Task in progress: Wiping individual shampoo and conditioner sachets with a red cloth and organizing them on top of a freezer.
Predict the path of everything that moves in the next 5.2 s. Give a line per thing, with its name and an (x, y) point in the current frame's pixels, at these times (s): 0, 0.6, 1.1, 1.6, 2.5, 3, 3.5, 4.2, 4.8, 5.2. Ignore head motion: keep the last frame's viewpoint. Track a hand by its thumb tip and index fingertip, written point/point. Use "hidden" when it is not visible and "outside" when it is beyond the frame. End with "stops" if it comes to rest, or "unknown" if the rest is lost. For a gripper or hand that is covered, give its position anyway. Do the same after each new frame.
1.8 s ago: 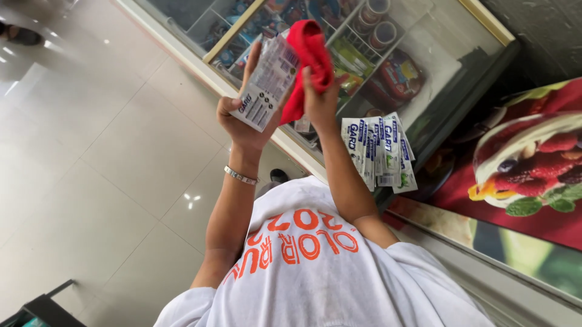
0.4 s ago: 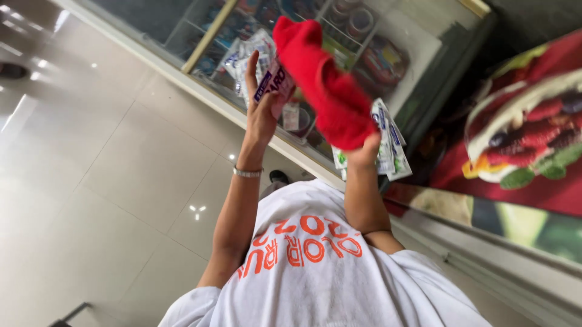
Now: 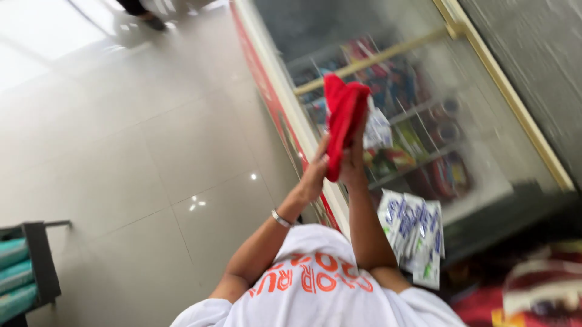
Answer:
red cloth: (344, 114) (296, 146) (294, 118) (301, 107) (294, 131) (278, 143) (304, 124) (285, 116) (286, 116) (300, 132)
white Gard sachet: hidden hidden hidden (289, 173) hidden hidden (290, 160) (269, 127) (297, 153) (281, 144)
left hand: (332, 157)/(331, 131) (283, 126)/(287, 108) (294, 164)/(292, 125) (302, 157)/(294, 113) (277, 157)/(283, 106) (257, 132)/(282, 121) (290, 152)/(284, 115) (285, 139)/(261, 105) (318, 184)/(297, 125) (277, 156)/(280, 140)
right hand: (348, 149)/(362, 121) (294, 174)/(290, 170) (300, 121)/(313, 96) (300, 128)/(312, 113) (294, 146)/(313, 94) (280, 187)/(274, 165) (328, 157)/(307, 147) (300, 140)/(288, 146) (309, 134)/(287, 124) (299, 160)/(297, 134)

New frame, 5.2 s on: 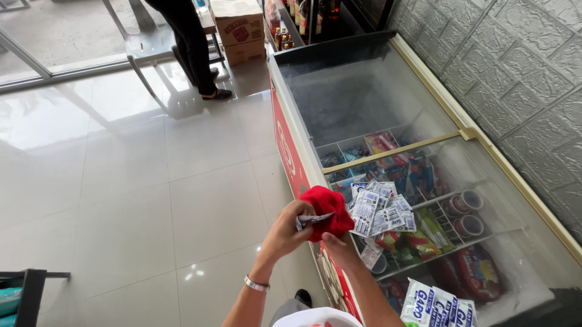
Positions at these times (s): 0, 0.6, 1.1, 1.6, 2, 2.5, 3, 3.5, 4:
red cloth: (327, 209) (316, 220) (323, 233) (322, 220) (380, 197) (415, 211) (477, 252) (466, 266) (448, 247)
white Gard sachet: (314, 219) (304, 216) (322, 220) (329, 186) (372, 213) (406, 235) (379, 205) (371, 215) (371, 215)
white Gard sachet: (417, 303) (417, 303) (417, 303) (417, 303) (417, 303) (417, 303) (417, 303) (407, 283) (396, 260)
left hand: (307, 229)/(312, 214) (300, 206)/(285, 180) (317, 221)/(316, 184) (310, 201)/(317, 161) (373, 230)/(374, 192) (396, 224)/(398, 212) (366, 212)/(369, 192) (402, 315)/(420, 285) (379, 256)/(392, 249)
right hand: (325, 236)/(324, 211) (305, 237)/(311, 223) (325, 265)/(319, 242) (302, 276)/(297, 263) (370, 225)/(375, 204) (416, 208)/(429, 233) (503, 270)/(500, 262) (489, 292)/(492, 284) (468, 268)/(470, 252)

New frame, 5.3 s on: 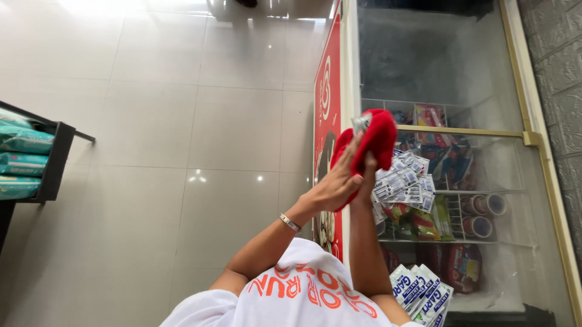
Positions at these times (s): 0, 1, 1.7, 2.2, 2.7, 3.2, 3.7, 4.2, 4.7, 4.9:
red cloth: (373, 144) (378, 154) (364, 158) (349, 166) (349, 174) (350, 174) (340, 176) (332, 175) (331, 168) (319, 177)
white Gard sachet: (361, 124) (364, 171) (356, 155) (347, 161) (351, 155) (351, 138) (339, 133) (333, 121) (327, 121) (315, 143)
left hand: (359, 181)/(363, 137) (367, 216)/(375, 148) (365, 206)/(362, 146) (333, 185)/(355, 148) (350, 175)/(354, 139) (352, 188)/(353, 141) (339, 176)/(340, 134) (329, 161)/(334, 116) (320, 167)/(328, 122) (306, 165)/(320, 118)
right hand: (355, 165)/(348, 155) (359, 165)/(369, 137) (370, 160)/(374, 136) (363, 154)/(351, 140) (334, 190)/(336, 170) (315, 191)/(313, 173) (348, 206)/(344, 189) (324, 198)/(320, 181) (317, 183)/(315, 166) (318, 189)/(314, 176)

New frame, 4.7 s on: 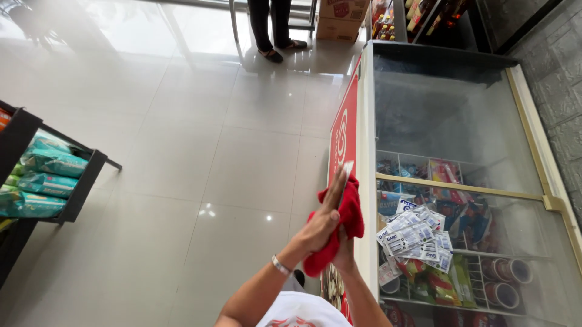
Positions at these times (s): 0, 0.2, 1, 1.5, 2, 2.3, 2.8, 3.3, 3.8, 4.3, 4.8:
red cloth: (346, 216) (333, 224) (350, 208) (336, 225) (314, 243) (349, 235) (333, 244) (388, 253) (345, 231) (341, 234) (336, 222)
white Gard sachet: (346, 173) (335, 192) (347, 182) (343, 183) (325, 210) (343, 233) (344, 210) (369, 227) (358, 204) (365, 198) hidden
left hand: (338, 214)/(346, 172) (325, 212)/(339, 168) (335, 231)/(347, 187) (326, 229)/(344, 185) (318, 215)/(326, 173) (333, 241)/(351, 207) (351, 241)/(351, 194) (355, 226)/(365, 212) (364, 202)/(358, 204) (356, 223)/(364, 194) (341, 235)/(340, 179)
right hand: (332, 230)/(330, 213) (332, 236)/(328, 223) (335, 221)/(332, 212) (340, 222)/(345, 195) (321, 244)/(314, 231) (355, 218)/(349, 199) (340, 242)/(333, 228) (369, 241)/(381, 207) (351, 221)/(342, 229) (339, 235)/(337, 225) (335, 205)/(331, 206)

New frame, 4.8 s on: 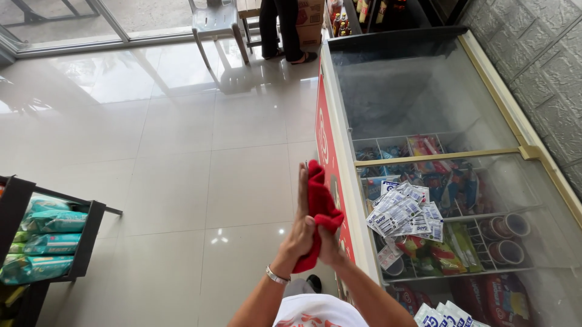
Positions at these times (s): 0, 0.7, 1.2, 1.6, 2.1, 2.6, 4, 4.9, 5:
red cloth: (320, 213) (339, 203) (347, 206) (357, 223) (467, 252) (484, 315) (413, 249) (342, 193) (335, 196)
white Gard sachet: hidden hidden hidden hidden (414, 204) (401, 222) stops
white Gard sachet: (429, 317) (429, 317) (429, 317) (429, 317) (429, 317) (429, 317) (396, 194) hidden hidden
left hand: (312, 221)/(306, 170) (325, 222)/(329, 178) (341, 215)/(340, 173) (366, 215)/(364, 184) (399, 227)/(422, 197) (419, 273)/(439, 256) (368, 230)/(380, 191) (334, 218)/(333, 185) (327, 209)/(322, 180)
right hand: (314, 197)/(314, 200) (336, 203)/(332, 200) (345, 206)/(342, 198) (361, 218)/(355, 208) (463, 238)/(457, 227) (525, 322)/(515, 307) (445, 245)/(439, 244) (346, 199)/(333, 201) (334, 208)/(325, 218)

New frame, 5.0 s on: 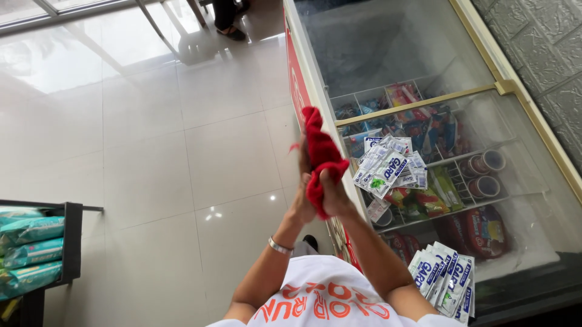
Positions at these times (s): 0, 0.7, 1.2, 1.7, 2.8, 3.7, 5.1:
red cloth: (322, 156) (315, 154) (292, 172) (343, 155) (329, 164) (379, 214) (447, 285)
white Gard sachet: hidden (295, 126) (296, 127) (317, 160) (329, 150) (355, 166) (389, 183)
left hand: (315, 172)/(306, 142) (292, 155)/(302, 101) (300, 172)/(306, 153) (302, 178)/(313, 145) (327, 175)/(314, 134) (346, 157)/(348, 140) (431, 261)/(438, 258)
right hand: (322, 169)/(314, 180) (314, 185)/(308, 176) (290, 177)/(284, 157) (346, 122)/(338, 125) (330, 164)/(321, 158) (405, 203)/(396, 201) (423, 272)/(448, 257)

